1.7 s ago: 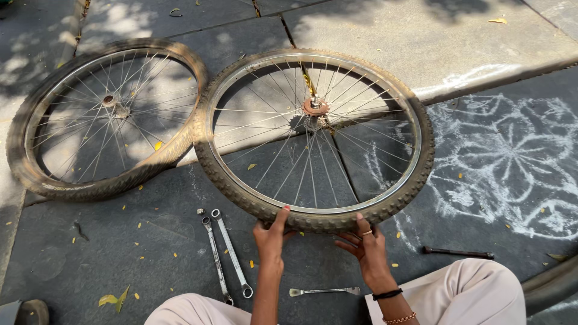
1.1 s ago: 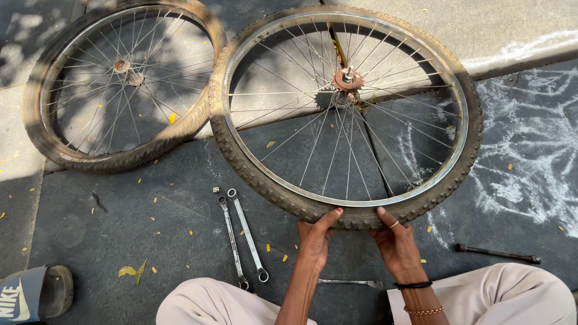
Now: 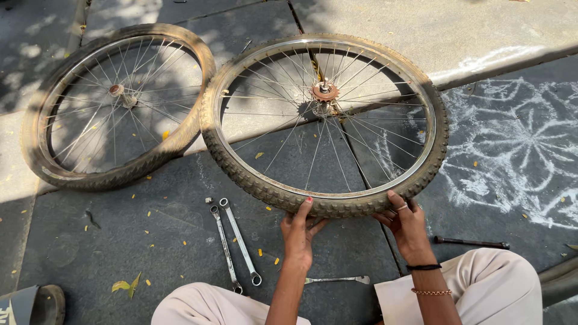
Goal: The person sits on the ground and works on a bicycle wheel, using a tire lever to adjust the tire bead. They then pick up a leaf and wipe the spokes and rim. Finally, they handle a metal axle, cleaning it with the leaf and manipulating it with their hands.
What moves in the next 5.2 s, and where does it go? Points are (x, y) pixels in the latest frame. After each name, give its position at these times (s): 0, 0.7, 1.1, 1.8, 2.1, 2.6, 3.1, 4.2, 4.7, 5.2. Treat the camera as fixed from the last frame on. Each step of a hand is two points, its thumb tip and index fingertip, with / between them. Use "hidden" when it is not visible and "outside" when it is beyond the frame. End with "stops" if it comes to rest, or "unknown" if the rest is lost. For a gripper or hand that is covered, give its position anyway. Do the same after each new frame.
bicycle wheel with knobby tire and sprocket: (324, 123) (321, 127) (322, 124) (333, 130) (328, 128) (325, 125) (329, 126) (334, 125) (340, 124) (338, 121)
left hand: (308, 202)/(309, 200) (320, 212)/(316, 209) (321, 217)/(313, 210) (318, 219)/(301, 216) (309, 218)/(295, 207) (308, 209)/(304, 210) (314, 210)/(309, 207) (324, 207)/(315, 201) (324, 215)/(311, 205) (315, 208)/(312, 210)
right hand: (393, 195)/(390, 193) (370, 211)/(363, 211) (375, 209)/(369, 208) (369, 213)/(367, 213) (368, 210)/(361, 213) (368, 212)/(364, 215) (364, 212)/(358, 213) (409, 189)/(395, 193) (380, 196)/(375, 203) (366, 202)/(364, 209)

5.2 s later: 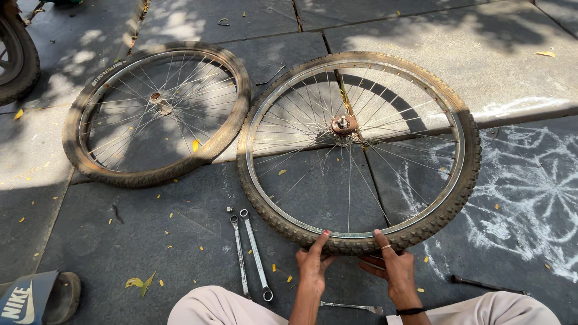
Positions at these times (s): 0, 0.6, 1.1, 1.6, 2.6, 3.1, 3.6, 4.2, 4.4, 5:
flat metal tire lever: (349, 306) (349, 306) (349, 306) (349, 306) (349, 306) (349, 306) (345, 311) (359, 276) (350, 245) (339, 230)
left hand: (326, 233)/(322, 234) (336, 237)/(332, 234) outside/(397, 310) (357, 271)/(317, 263) (320, 228)/(321, 230) (324, 231)/(324, 226) (316, 225)/(317, 225) (328, 228)/(328, 228) (329, 228)/(329, 228) (332, 229)/(333, 227)
right hand: (379, 234)/(375, 240) (388, 240)/(387, 234) (419, 230)/(409, 234) (436, 226)/(422, 227) (380, 238)/(372, 246) (382, 242)/(377, 240) (342, 316)/(347, 289) (358, 281)/(357, 275) (355, 253)/(351, 237) (345, 231)/(344, 227)

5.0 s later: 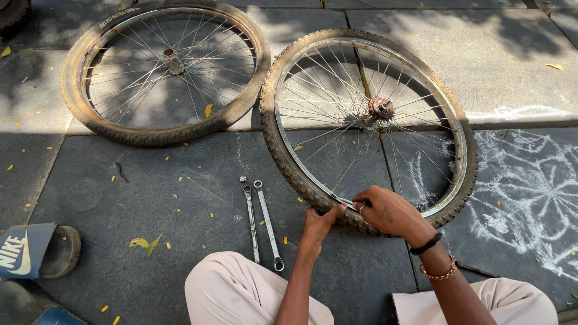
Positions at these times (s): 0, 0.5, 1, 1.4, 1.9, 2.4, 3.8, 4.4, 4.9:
flat metal tire lever: (356, 205) (357, 211) (355, 213) (352, 214) (346, 212) (355, 273) (386, 250) stops
left hand: (343, 206)/(342, 205) (341, 206)/(342, 204) (346, 209)/(345, 205) (347, 219)/(336, 196) (338, 218)/(334, 203) (288, 193)/(290, 186) (302, 207)/(277, 204) (312, 206)/(279, 187) (321, 200)/(284, 179)
right hand: (360, 207)/(357, 204) (355, 212)/(353, 205) (350, 216)/(347, 202) (345, 216)/(343, 200) (336, 220)/(338, 200) (343, 274)/(342, 266) (364, 250)/(381, 216) (363, 243)/(370, 215) (372, 222)/(387, 200)

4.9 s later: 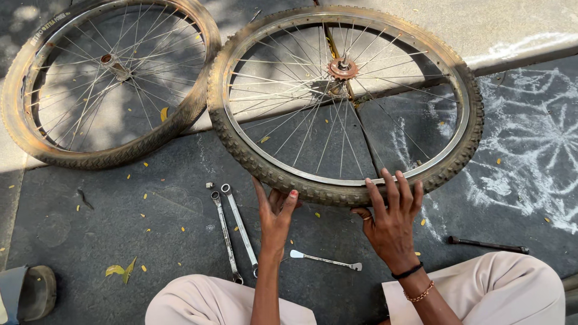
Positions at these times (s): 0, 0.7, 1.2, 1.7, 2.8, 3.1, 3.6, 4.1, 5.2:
bicycle wheel with knobby tire and sprocket: (345, 104) (341, 105) (346, 117) (346, 132) (338, 139) (341, 135) (341, 134) (347, 137) (345, 132)
left hand: (293, 192)/(255, 173) (286, 192)/(255, 172) (290, 193)/(288, 185) (302, 209)/(296, 228) (309, 188)/(309, 180) (338, 123)/(336, 117) (365, 100)/(357, 102) (351, 96)/(351, 99) (358, 100)/(355, 102)
right hand: (355, 207)/(367, 181) (347, 208)/(359, 182) (366, 221)/(363, 188) (360, 250)/(352, 221) (311, 255)/(310, 223) (306, 248)/(308, 219) (304, 245)/(309, 236) (462, 237)/(441, 214) (494, 171)/(494, 168)

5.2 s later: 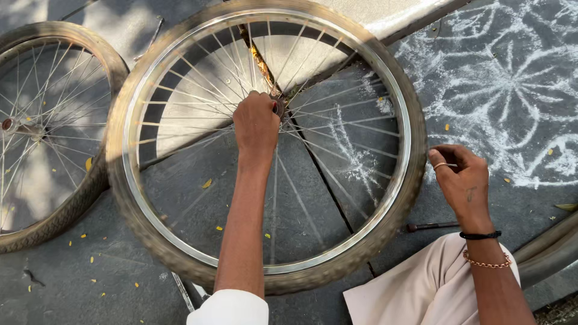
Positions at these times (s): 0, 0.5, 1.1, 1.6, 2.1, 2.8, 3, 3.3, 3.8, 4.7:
left hand: (270, 106)/(269, 108) (271, 101)/(267, 106) (273, 104)/(272, 109) (266, 110)/(266, 114) (252, 109)/(250, 113) (259, 105)/(256, 113) (257, 107)/(256, 111) (261, 106)/(257, 111) (264, 105)/(256, 113) (169, 225)/(155, 218)
right hand: (433, 153)/(434, 147) (373, 176)/(386, 151) (359, 188)/(376, 178) outside/(278, 319) outside outside outside outside outside outside

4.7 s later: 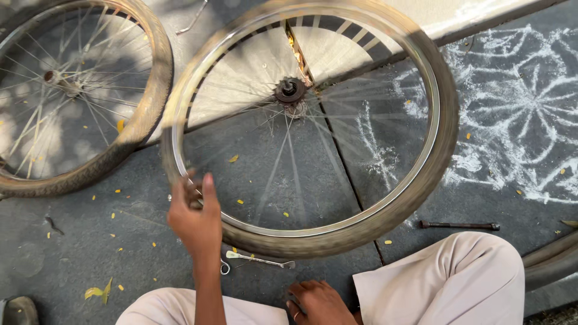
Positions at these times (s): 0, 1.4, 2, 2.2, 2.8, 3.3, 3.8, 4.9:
bicycle wheel with knobby tire and sprocket: (310, 122) (299, 134) (289, 127) (289, 128) (302, 126) (298, 125) (304, 116) (294, 123)
flat metal tire lever: (260, 260) (298, 282) (348, 238) (366, 239) (281, 268) (270, 221) (260, 213) (259, 293)
yellow-green leaf: (100, 292) (100, 292) (100, 292) (100, 292) (100, 292) (100, 292) (100, 292) (76, 291)
left hand: (209, 177)/(196, 171) (227, 218)/(198, 208) (245, 220)/(221, 205) (246, 222)/(223, 204) (251, 221)/(226, 206) (259, 233)/(238, 214) (256, 227)/(235, 212) (86, 292)/(77, 280)
right hand: (293, 307)/(294, 296) (346, 245)/(350, 240) (389, 216)/(393, 217) (401, 213)/(406, 215) (335, 229)/(337, 226) (315, 196)/(320, 197) (316, 187)/(321, 185) (316, 275)/(325, 274)

